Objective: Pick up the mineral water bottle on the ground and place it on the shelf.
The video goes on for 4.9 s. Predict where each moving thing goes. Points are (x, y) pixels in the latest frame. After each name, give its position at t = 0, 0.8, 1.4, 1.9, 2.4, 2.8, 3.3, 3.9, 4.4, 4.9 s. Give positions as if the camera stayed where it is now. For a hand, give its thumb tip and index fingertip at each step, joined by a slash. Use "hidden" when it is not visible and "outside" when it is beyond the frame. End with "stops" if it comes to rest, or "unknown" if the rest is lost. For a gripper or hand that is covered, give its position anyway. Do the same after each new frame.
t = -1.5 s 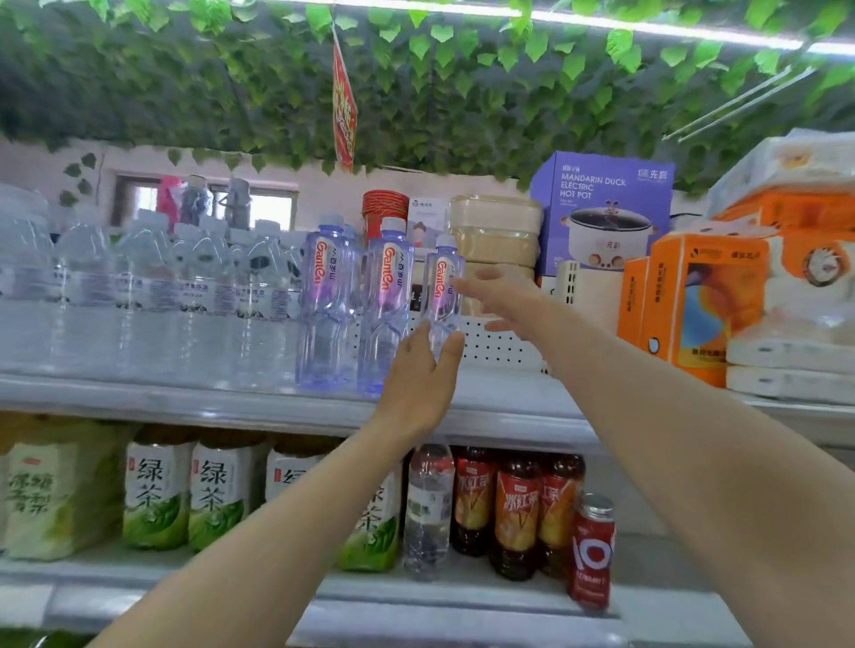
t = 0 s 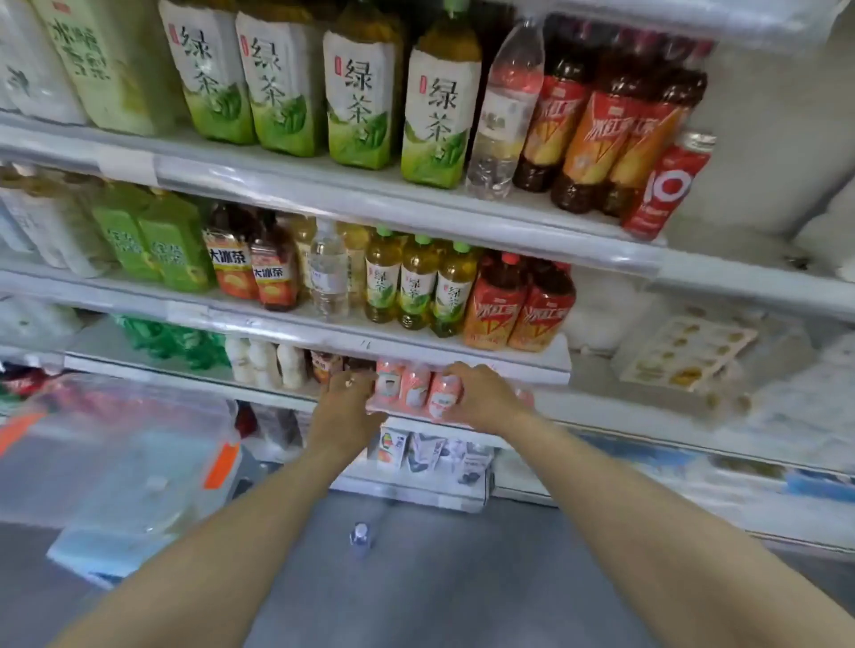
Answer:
purple-tinted Ganten water bottle: (361, 538) (361, 538) (355, 543) (356, 538) (357, 545) (369, 499) (340, 270) outside outside outside
left hand: (383, 416)/(372, 379) (317, 542)/(302, 523) (290, 556)/(261, 546) (316, 547)/(292, 536) (337, 534)/(323, 523) (343, 473)/(330, 459) (327, 262)/(330, 232) outside outside outside
right hand: (441, 417)/(444, 371) (365, 524)/(378, 514) (355, 540)/(355, 529) (354, 523)/(359, 514) (359, 513)/(366, 510) (376, 445)/(385, 448) (350, 128)/(367, 160) outside outside outside

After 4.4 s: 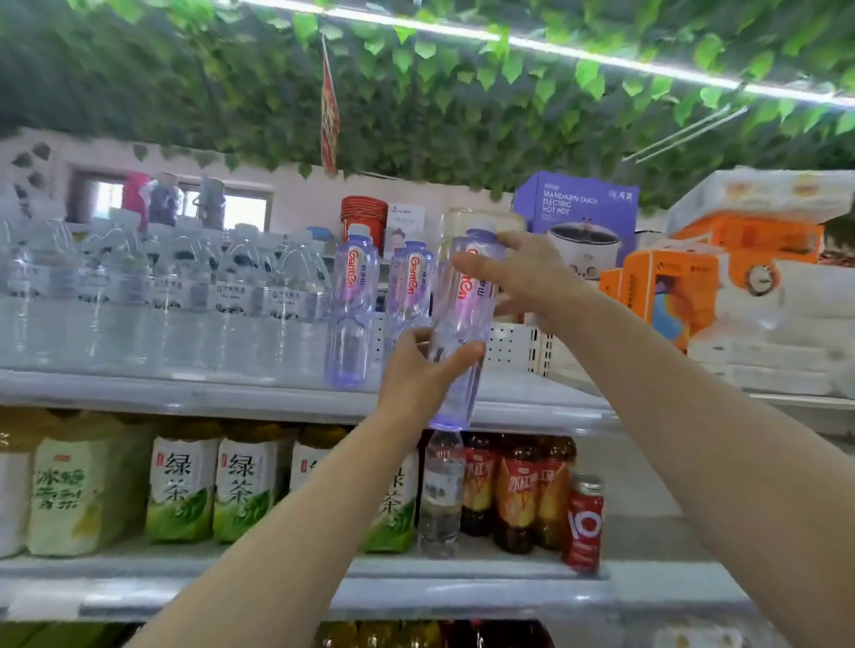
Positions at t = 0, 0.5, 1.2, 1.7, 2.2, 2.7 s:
purple-tinted Ganten water bottle: (464, 329) (475, 309) (466, 316) (463, 318) (458, 315) (444, 316)
left hand: (481, 337)/(442, 330) (467, 305)/(453, 302) (465, 320)/(443, 310) (464, 328)/(448, 315) (460, 322)/(452, 319) (339, 382)/(320, 378)
right hand: (453, 257)/(470, 243) (467, 260)/(481, 242) (454, 272)/(462, 258) (447, 321)/(457, 322) (451, 321)/(456, 323) (421, 405)/(447, 398)

